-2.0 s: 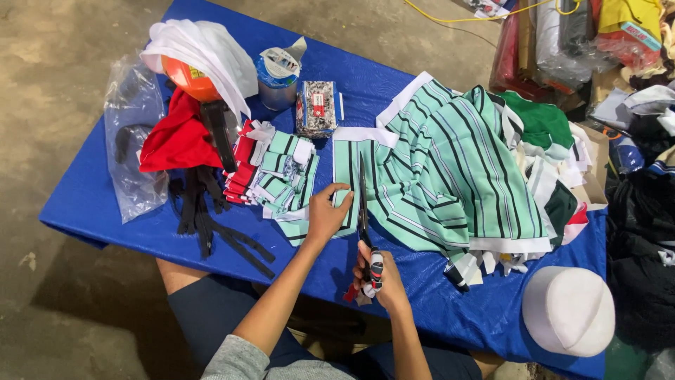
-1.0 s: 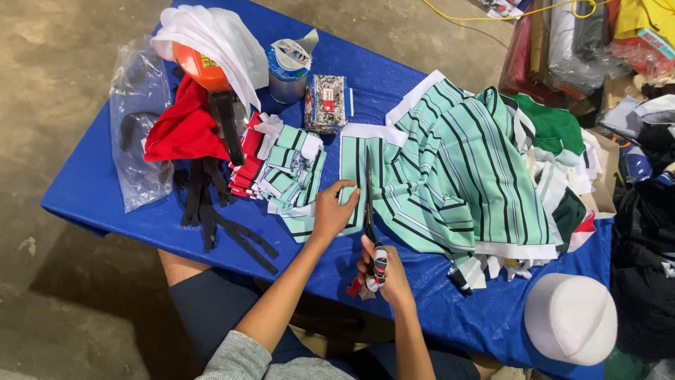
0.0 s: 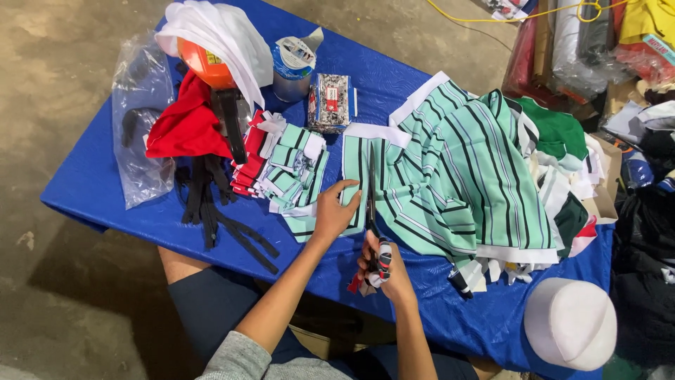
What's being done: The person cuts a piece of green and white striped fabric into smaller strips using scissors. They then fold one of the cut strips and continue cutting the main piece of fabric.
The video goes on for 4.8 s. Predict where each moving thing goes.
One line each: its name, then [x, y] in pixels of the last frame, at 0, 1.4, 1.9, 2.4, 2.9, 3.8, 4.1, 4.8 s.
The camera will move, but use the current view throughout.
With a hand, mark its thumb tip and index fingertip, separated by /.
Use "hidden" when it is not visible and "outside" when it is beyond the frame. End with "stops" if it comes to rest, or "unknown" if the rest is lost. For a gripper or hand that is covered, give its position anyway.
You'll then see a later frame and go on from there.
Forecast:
mint green striped fabric strip: [346, 206] [343, 191] [343, 191] [342, 191] [341, 187] [346, 192] stops
left hand: [359, 191]/[359, 182] [358, 184]/[364, 156] [357, 183]/[358, 174] [360, 181]/[361, 173] [353, 168]/[346, 165] [354, 161]/[354, 144] stops

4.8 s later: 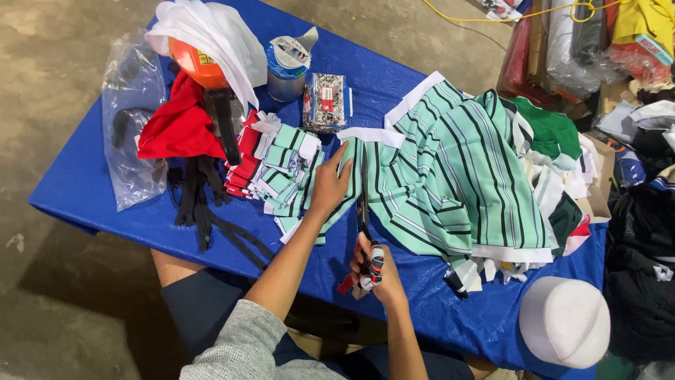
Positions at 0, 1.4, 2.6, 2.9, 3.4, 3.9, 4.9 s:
large scissors with cloth-wrapped handles: [365, 223] [365, 214] [364, 207] [364, 205] [365, 201] [366, 194] [367, 193]
right hand: [359, 229]/[357, 259] [351, 228]/[352, 255] [357, 216]/[357, 245] [356, 215]/[356, 243] [356, 211]/[359, 240] [369, 210]/[367, 230] [369, 206]/[359, 229]

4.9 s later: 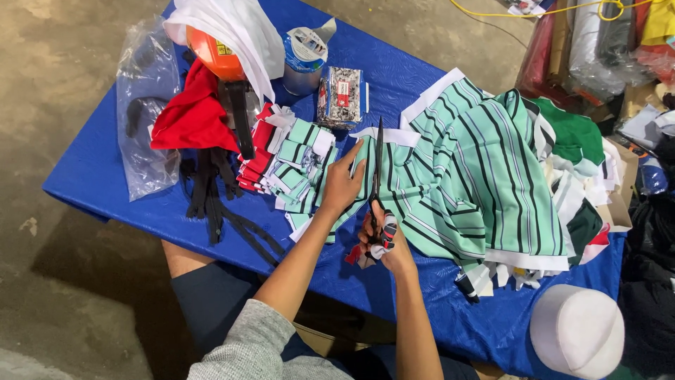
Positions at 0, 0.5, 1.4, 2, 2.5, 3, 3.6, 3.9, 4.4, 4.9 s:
large scissors with cloth-wrapped handles: [377, 191] [376, 187] [378, 179] [377, 175] [375, 174] [375, 169] [375, 164] [374, 162] [389, 169] [438, 183]
right hand: [378, 205]/[367, 227] [371, 195]/[365, 225] [371, 188]/[368, 218] [371, 185]/[368, 216] [368, 181]/[368, 214] [365, 177]/[367, 210] [363, 173]/[368, 205] [362, 166]/[368, 200] [380, 177]/[381, 212] [430, 211]/[444, 207]

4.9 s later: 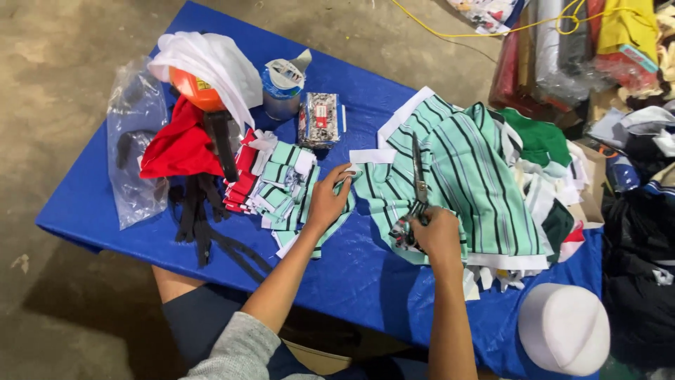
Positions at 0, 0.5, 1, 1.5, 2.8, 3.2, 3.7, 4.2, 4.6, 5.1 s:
mint green striped fabric strip: [335, 208] [357, 239] [352, 285] [372, 301] [357, 312] [366, 304] [353, 310] [356, 309] [350, 300] [347, 300]
left hand: [350, 179]/[353, 163] [381, 238]/[392, 215] [364, 289]/[374, 276] [370, 306]/[368, 305] [370, 327]/[377, 298] [359, 301]/[360, 305] [353, 300]/[342, 279] [362, 308]/[360, 301] [357, 296]/[341, 299] [343, 288]/[331, 286]
right hand: [414, 222]/[427, 217] [393, 239]/[395, 221] [380, 297]/[373, 286] [400, 300]/[391, 297] [378, 321]/[380, 317] [388, 317]/[407, 286] [369, 321]/[371, 318] [381, 310]/[376, 311] [357, 319]/[374, 287] [362, 320]/[363, 313]

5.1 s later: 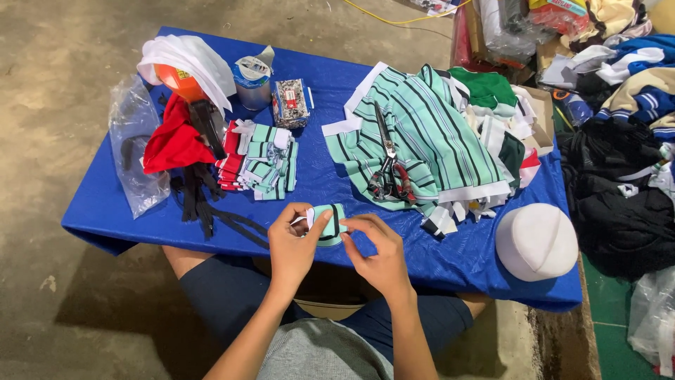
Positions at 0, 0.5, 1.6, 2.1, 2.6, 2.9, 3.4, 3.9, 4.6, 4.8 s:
mint green striped fabric strip: [327, 223] [334, 228] [339, 222] [336, 222] [332, 228] [327, 222] [337, 225] [343, 229] [342, 229] [337, 223]
left hand: [324, 217]/[314, 218] [343, 234]/[343, 215] [340, 219]/[328, 202] [337, 219]/[337, 214] [334, 218]/[326, 218] [331, 219]/[317, 203] [339, 225]/[334, 199] [340, 228]/[341, 221] [340, 224]/[337, 222] [329, 220]/[327, 214]
right hand: [342, 235]/[339, 224] [354, 227]/[349, 224] [351, 227]/[360, 215] [350, 223]/[351, 218] [349, 230]/[355, 208] [339, 233]/[341, 220] [354, 229]/[355, 222] [352, 224]/[353, 211] [353, 224]/[359, 209] [341, 239]/[351, 220]

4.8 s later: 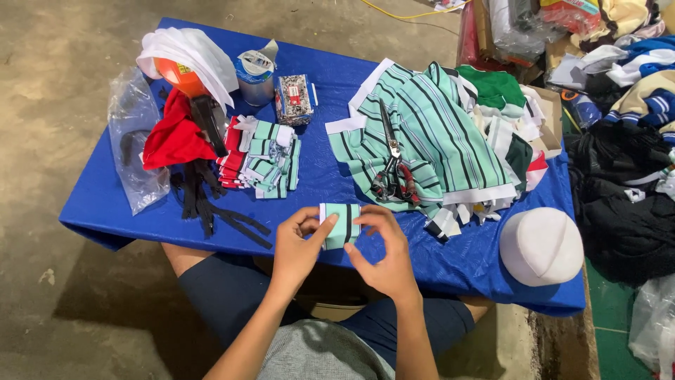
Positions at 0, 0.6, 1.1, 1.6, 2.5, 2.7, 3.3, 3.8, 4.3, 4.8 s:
mint green striped fabric strip: [341, 225] [347, 227] [342, 219] [345, 227] [338, 222] [346, 224] [342, 226] [334, 225] [321, 231] [287, 161]
left hand: [333, 221]/[330, 215] [350, 231]/[344, 219] [332, 221]/[322, 204] [346, 232]/[344, 230] [331, 216]/[336, 224] [339, 224]/[328, 202] [343, 227]/[340, 220] [330, 219]/[331, 211] [321, 222]/[314, 237] [276, 205]/[280, 203]
right hand: [345, 241]/[355, 222] [358, 227]/[359, 221] [349, 233]/[349, 217] [355, 228]/[355, 222] [348, 231]/[344, 220] [352, 228]/[352, 222] [352, 226]/[352, 207] [345, 233]/[338, 226] [335, 229]/[333, 224] [294, 161]/[298, 157]

